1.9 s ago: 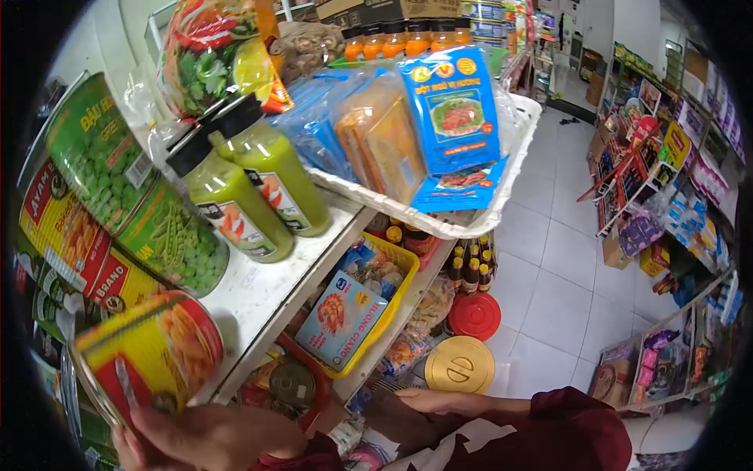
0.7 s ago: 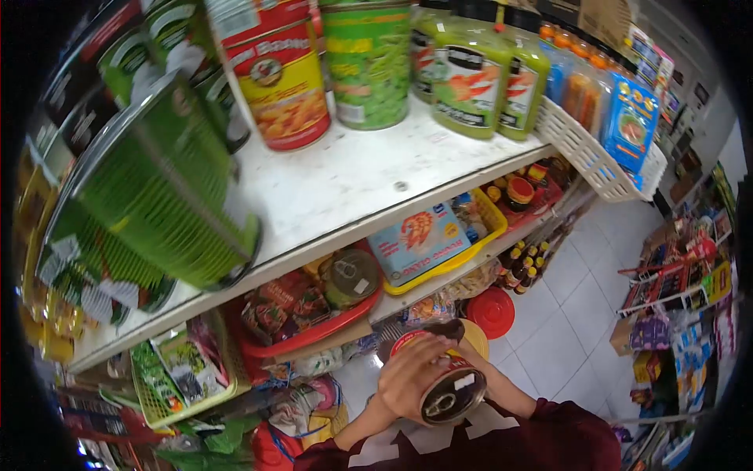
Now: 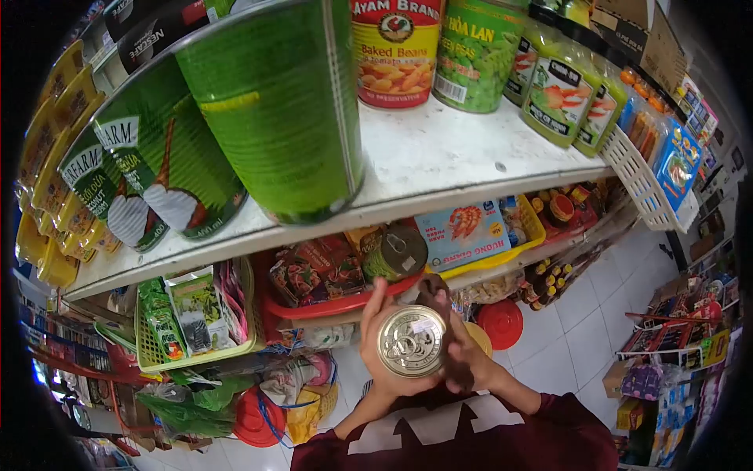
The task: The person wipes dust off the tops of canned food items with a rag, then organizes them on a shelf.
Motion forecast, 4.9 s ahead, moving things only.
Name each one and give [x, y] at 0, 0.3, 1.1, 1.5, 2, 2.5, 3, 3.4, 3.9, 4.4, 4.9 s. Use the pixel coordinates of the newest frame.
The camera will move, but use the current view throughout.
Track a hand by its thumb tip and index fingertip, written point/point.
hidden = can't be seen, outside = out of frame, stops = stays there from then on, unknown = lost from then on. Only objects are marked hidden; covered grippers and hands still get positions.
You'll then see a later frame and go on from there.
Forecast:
red and yellow baked beans can: [413, 341] [412, 320] [408, 313] [460, 288] [449, 319] [432, 337] [431, 337] [430, 337] [457, 348] [335, 324] [353, 267]
brown rag: [449, 336] [437, 278] [441, 334] [475, 329] [477, 307] [463, 312] [458, 331] [475, 306] [451, 335] [433, 355] [441, 340]
left hand: [449, 367]/[409, 309] [427, 333]/[409, 281] [407, 333]/[406, 264] [486, 333]/[409, 234] [459, 362]/[439, 256] [470, 355]/[433, 286] [476, 349]/[449, 288] [448, 356]/[433, 302] [465, 380]/[453, 307] [339, 335]/[292, 302] [372, 277]/[324, 234]
right hand: [435, 383]/[438, 330] [437, 326]/[416, 296] [424, 377]/[411, 300] [456, 347]/[453, 269] [454, 372]/[443, 291] [465, 359]/[461, 325] [469, 375]/[454, 338] [484, 326]/[462, 298] [450, 315]/[433, 318] [432, 340]/[431, 343] [422, 355]/[431, 350]

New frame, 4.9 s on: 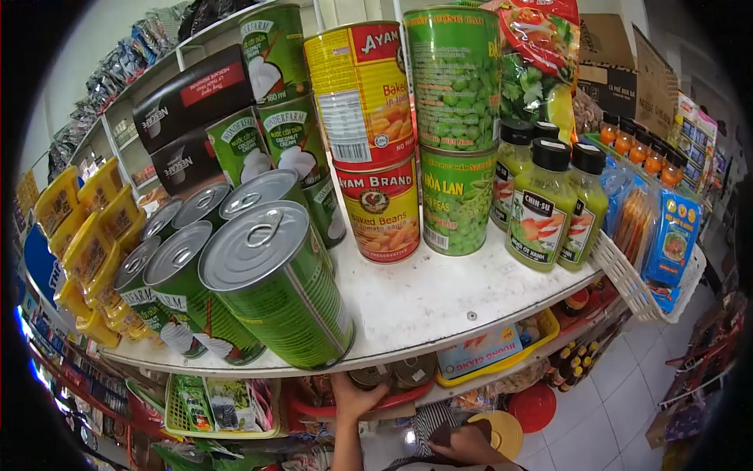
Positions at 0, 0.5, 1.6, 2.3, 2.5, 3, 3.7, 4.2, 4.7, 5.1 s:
brown rag: [453, 436] [436, 438] [422, 455] outside outside [462, 434] [441, 464] [459, 409] [466, 398] [480, 419]
green peas can: [454, 80] [454, 80] [566, 468] [425, 428] [419, 431] [446, 450] [440, 447] [439, 442] [467, 447] [452, 448]
left hand: [385, 385]/[343, 349] [452, 458]/[445, 437] outside/[428, 417] [422, 450]/[422, 422] [404, 438]/[416, 417] [445, 459]/[430, 430] [404, 446]/[432, 432] [428, 451]/[407, 427] [451, 455]/[426, 424] [434, 447]/[427, 433]
right hand: [433, 449]/[444, 444] [435, 454]/[420, 440] [583, 457]/[631, 401] [475, 430]/[455, 402] [434, 462]/[428, 444] [458, 443]/[477, 420] outside/[448, 463] [455, 437]/[462, 402] [493, 420]/[454, 424] [454, 452]/[476, 419]

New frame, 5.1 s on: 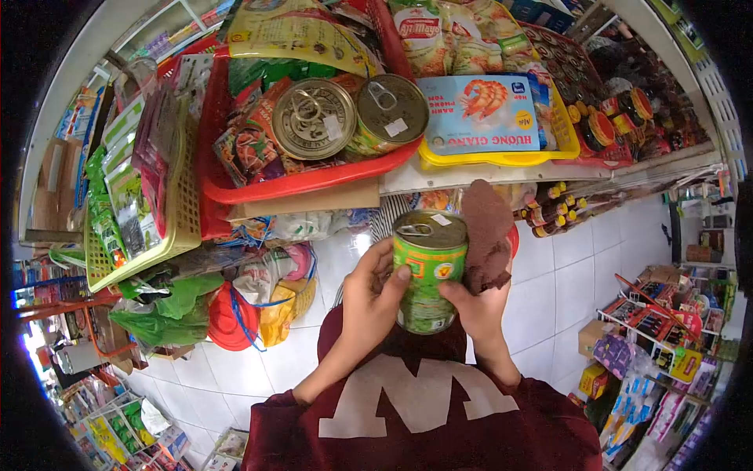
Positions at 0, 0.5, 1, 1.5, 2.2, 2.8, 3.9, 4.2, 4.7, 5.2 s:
brown rag: [486, 233] [467, 242] [474, 251] [436, 271] [445, 259] [436, 302] [455, 260] [437, 246] hidden hidden
green peas can: [428, 271] [392, 296] [360, 301] [403, 320] [422, 303] [372, 313] [429, 330] [401, 317] [407, 308] [405, 361]
left hand: [408, 267]/[399, 239] [343, 252]/[407, 257] [355, 266]/[403, 279] [411, 328]/[409, 282] [424, 337]/[420, 267] [357, 365]/[358, 255] [401, 379]/[423, 289] [396, 379]/[396, 268] [414, 371]/[397, 267] [423, 412]/[408, 322]
right hand: [440, 282]/[477, 230] [497, 266]/[474, 223] [520, 258]/[499, 217] [455, 290]/[447, 253] [466, 285]/[449, 243] [434, 307]/[424, 268] [490, 315]/[460, 242] [457, 316]/[454, 253] [414, 265]/[422, 216] [433, 267]/[434, 219]

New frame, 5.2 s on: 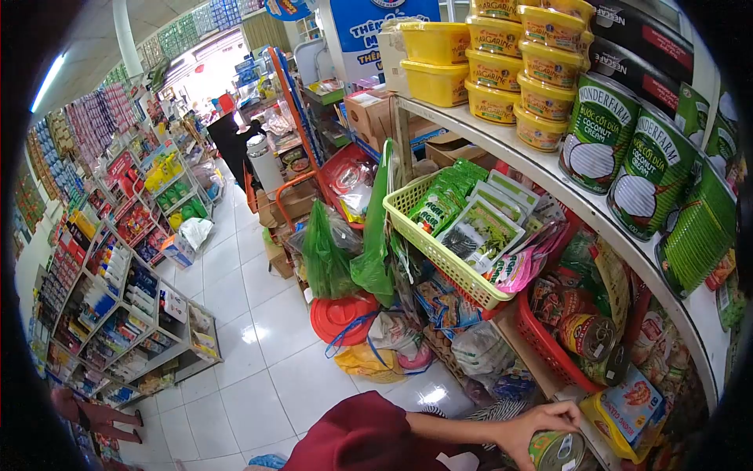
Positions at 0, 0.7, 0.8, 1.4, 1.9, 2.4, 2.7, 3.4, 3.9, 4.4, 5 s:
brown rag: hidden [568, 434] [559, 439] [514, 462] [536, 457] [536, 446] [518, 457] outside outside outside outside
green peas can: [555, 452] [529, 427] [519, 419] [560, 312] [561, 303] stops
green peas can: hidden hidden hidden [738, 282] [738, 282] [738, 282] hidden [735, 296] outside [527, 458] outside
left hand: outside/[580, 435] [535, 435]/[537, 401] [527, 424]/[529, 388] [578, 336]/[564, 287] [573, 321]/[555, 281] unknown
right hand: [559, 443]/[572, 427] [549, 439]/[568, 427] [546, 430]/[545, 419] [513, 461]/[524, 455] [541, 455]/[555, 450] [549, 443]/[555, 437] [537, 455]/[530, 449] outside/[527, 464] [583, 462]/[574, 444] outside/[557, 452] outside/[546, 464]

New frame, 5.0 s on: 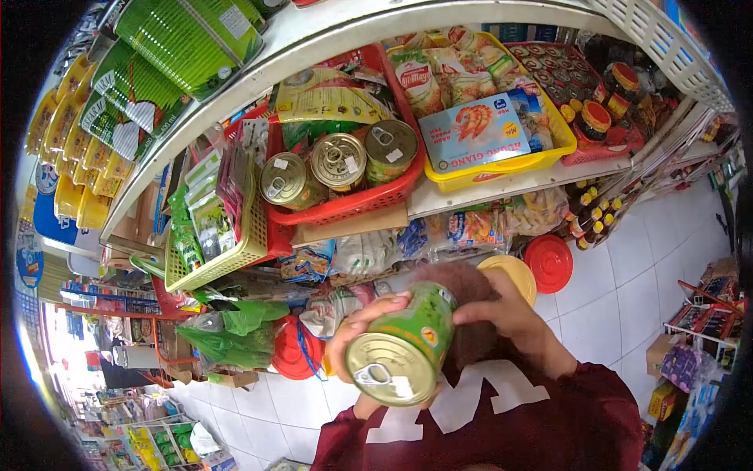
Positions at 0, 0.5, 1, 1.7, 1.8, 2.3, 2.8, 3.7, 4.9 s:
brown rag: [465, 300] [469, 280] [441, 291] [439, 300] [443, 300] [418, 385] [457, 357] [455, 329] hidden
green peas can: [404, 344] [422, 327] [394, 303] [380, 299] [392, 303] [423, 323] [421, 334] [426, 324] hidden
left hand: [445, 379]/[345, 322] [460, 360]/[381, 321] [435, 324]/[362, 266] [388, 318]/[365, 252] [416, 323]/[374, 255] [441, 340]/[419, 256] [313, 267]/[305, 237] [331, 283]/[314, 255] [324, 296]/[322, 310]
right hand: [454, 317]/[439, 286] [467, 301]/[444, 262] [437, 341]/[438, 272] [450, 359]/[437, 274] [451, 351]/[441, 263] [438, 374]/[410, 276] [443, 347]/[417, 272] [448, 337]/[421, 279] unknown

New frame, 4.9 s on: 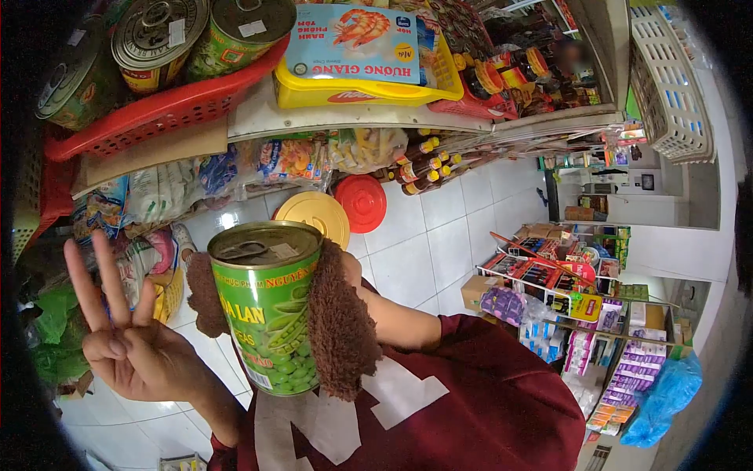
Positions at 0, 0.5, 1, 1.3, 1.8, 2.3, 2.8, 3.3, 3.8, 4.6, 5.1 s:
brown rag: hidden [364, 295] [329, 366] [287, 247] [321, 377] [285, 389] [369, 321] [289, 370] hidden hidden hidden
green peas can: hidden [263, 272] [247, 347] [302, 353] [248, 338] [247, 269] [266, 305] [242, 274] [218, 330] [128, 377] [220, 389]
left hand: [118, 303]/[123, 334] [318, 307]/[202, 208] [316, 394]/[236, 333] [266, 343]/[247, 316] [239, 274]/[229, 250] [298, 322]/[242, 221] [240, 358]/[228, 255] [311, 324]/[202, 184] [256, 357]/[183, 219] [189, 424]/[66, 241] [285, 413]/[110, 310]

